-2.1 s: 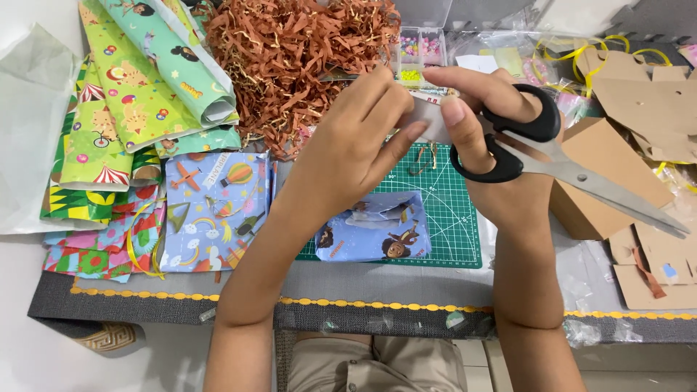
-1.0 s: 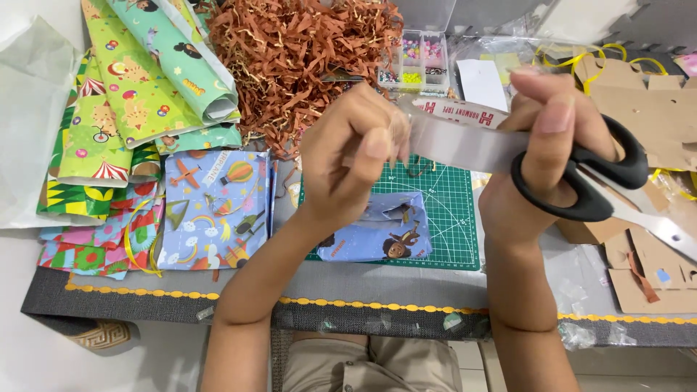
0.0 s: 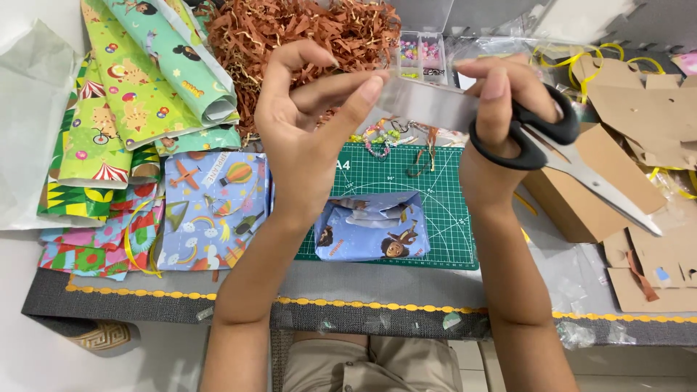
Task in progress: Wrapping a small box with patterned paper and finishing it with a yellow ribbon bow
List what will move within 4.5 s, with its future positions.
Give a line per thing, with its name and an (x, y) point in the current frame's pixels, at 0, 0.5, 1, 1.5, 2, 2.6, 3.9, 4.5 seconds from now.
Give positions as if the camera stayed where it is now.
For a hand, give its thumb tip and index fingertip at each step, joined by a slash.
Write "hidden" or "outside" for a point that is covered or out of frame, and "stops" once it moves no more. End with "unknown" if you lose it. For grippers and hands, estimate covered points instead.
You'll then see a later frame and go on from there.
black-handled scissors: (553, 155) (448, 103) (438, 162) (437, 152) (451, 147) stops
roll of clear tape: (432, 105) (335, 118) (348, 132) (381, 146) (393, 159) (401, 168) (408, 171) (408, 170)
left hand: (374, 85)/(328, 69) (341, 59)/(307, 37) (351, 77)/(333, 52) (389, 107)/(380, 92) (396, 124)/(395, 105) (407, 131)/(406, 117) (414, 139)/(414, 125) (414, 138)/(415, 125)
right hand: (500, 74)/(464, 75) (391, 78)/(380, 86) (444, 194)/(450, 162) (433, 200)/(472, 171) (453, 187)/(466, 137) (449, 187)/(475, 161) (457, 176)/(462, 143) (457, 178)/(463, 145)

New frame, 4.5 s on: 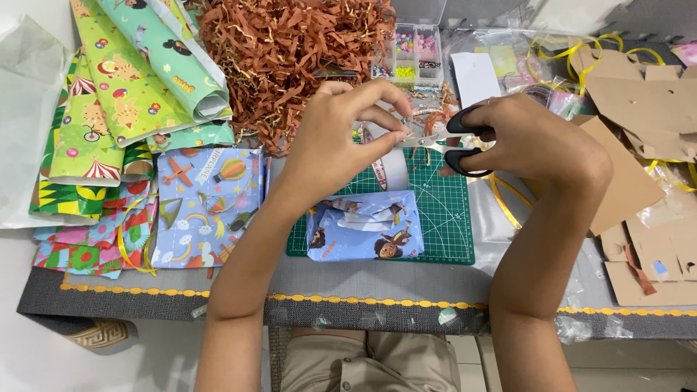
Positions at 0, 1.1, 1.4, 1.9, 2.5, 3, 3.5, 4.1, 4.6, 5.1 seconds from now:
black-handled scissors: (442, 140) (441, 142) (440, 142) (441, 139) (436, 130) (441, 119) (426, 129) (419, 126) stops
roll of clear tape: (389, 167) (386, 167) (386, 167) (385, 165) (379, 153) (365, 167) stops
left hand: (403, 134)/(404, 120) (404, 129)/(403, 117) (405, 130)/(406, 115) (404, 125)/(403, 112) (398, 107)/(391, 94) (371, 64)/(371, 61) (395, 168)/(370, 136) (378, 231)/(364, 166) (352, 145)/(351, 131) (366, 253)/(365, 175)
right hand: (449, 173)/(456, 140) (447, 172)/(452, 140) (447, 174)/(448, 133) (446, 165)/(454, 142) (437, 154)/(446, 129) (443, 130)/(445, 111) (440, 114)/(463, 129) (383, 213)/(388, 224) (689, 81)/(687, 51) (410, 246)/(418, 224)

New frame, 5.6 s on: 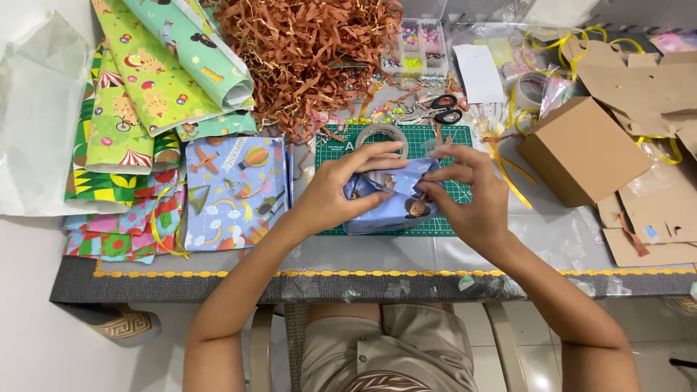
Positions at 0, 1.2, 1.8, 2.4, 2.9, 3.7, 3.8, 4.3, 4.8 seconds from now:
left hand: (393, 199)/(403, 148) (401, 219)/(409, 190) (399, 219)/(400, 198) (402, 217)/(402, 203) (398, 218)/(403, 213) (389, 216)/(409, 217) (389, 218)/(408, 217) (388, 211)/(377, 224) (384, 217)/(374, 230)
right hand: (423, 182)/(444, 151) (407, 220)/(415, 200) (405, 218)/(443, 206) (407, 219)/(437, 214) (406, 218)/(432, 215) (442, 209)/(445, 193) (428, 195)/(430, 194) (405, 202)/(400, 199) (401, 209)/(393, 202)

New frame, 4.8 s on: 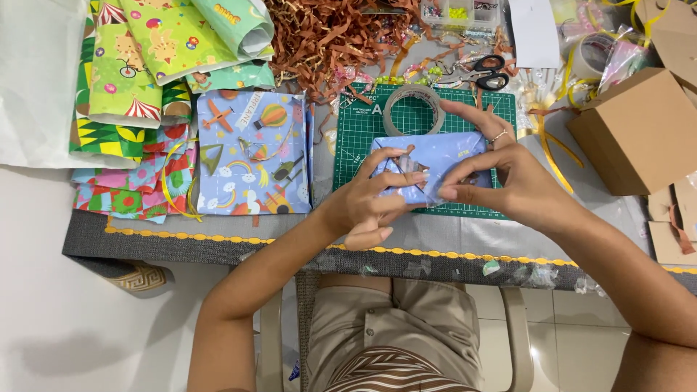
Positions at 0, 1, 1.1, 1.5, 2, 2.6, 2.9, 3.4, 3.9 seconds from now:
box wrapped in blue patterned paper: (428, 170) (426, 169) (426, 171) (431, 176) (435, 162) (425, 178) (419, 181) (433, 165) (416, 144)
left hand: (416, 199)/(404, 212) (431, 196)/(409, 200) (426, 190)/(410, 199) (431, 196)/(411, 204) (431, 193)/(432, 177) (432, 188)/(420, 177) (433, 190)/(437, 185) (414, 190)/(380, 132) (358, 141)/(343, 106)
right hand: (439, 193)/(430, 184) (447, 160)/(435, 192) (447, 158)/(434, 197) (482, 138)/(481, 128) (436, 210)/(446, 167) (461, 204)/(442, 174) (451, 195)/(452, 175) (469, 180)/(497, 114) (490, 145)/(468, 105)

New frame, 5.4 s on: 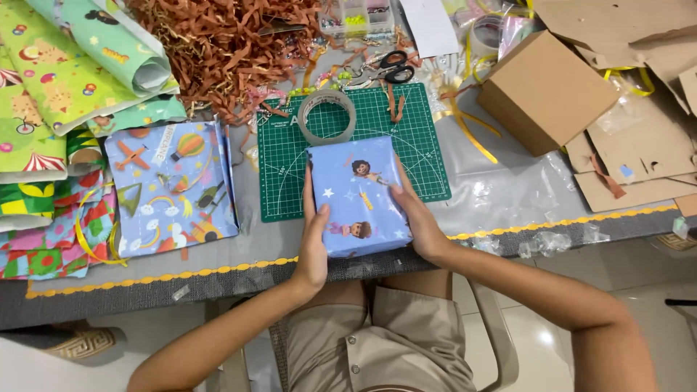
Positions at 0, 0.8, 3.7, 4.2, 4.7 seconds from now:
box wrapped in blue patterned paper: (358, 196) (359, 181) stops
long yellow ribbon: hidden hidden (493, 71) (192, 89) (414, 263)
left hand: (327, 204)/(308, 167) (298, 159)/(301, 157) (583, 9)/(534, 34) (91, 126)/(106, 136) (182, 323)/(180, 337)
right hand: (381, 189)/(386, 153) outside unknown

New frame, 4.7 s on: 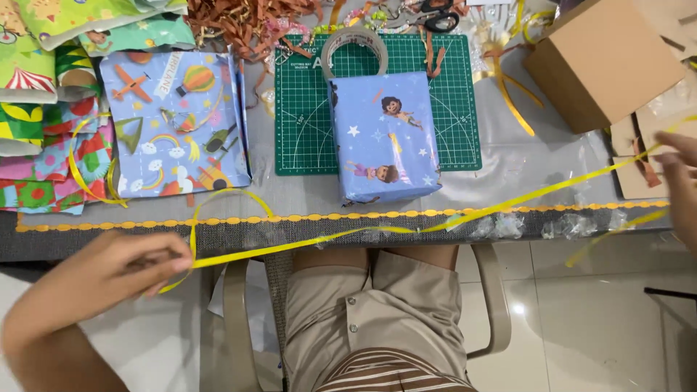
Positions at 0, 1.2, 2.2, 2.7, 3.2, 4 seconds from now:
box wrapped in blue patterned paper: (384, 137) (384, 137) (384, 137) (384, 137) (384, 137) (394, 154)
long yellow ribbon: (436, 226) (404, 105) (383, 125) (384, 123) (385, 127) (403, 182)
left hand: (186, 267)/(183, 280) (167, 112)/(162, 117) (327, 124)/(329, 138) (326, 136)/(327, 139) (338, 143)/(335, 137) (346, 173)/(346, 142)
right hand: (665, 152)/(655, 132) (614, 43)/(591, 43) (442, 111)/(437, 131) (437, 124)/(433, 137) (432, 137)/(432, 138) (450, 141)/(461, 134)

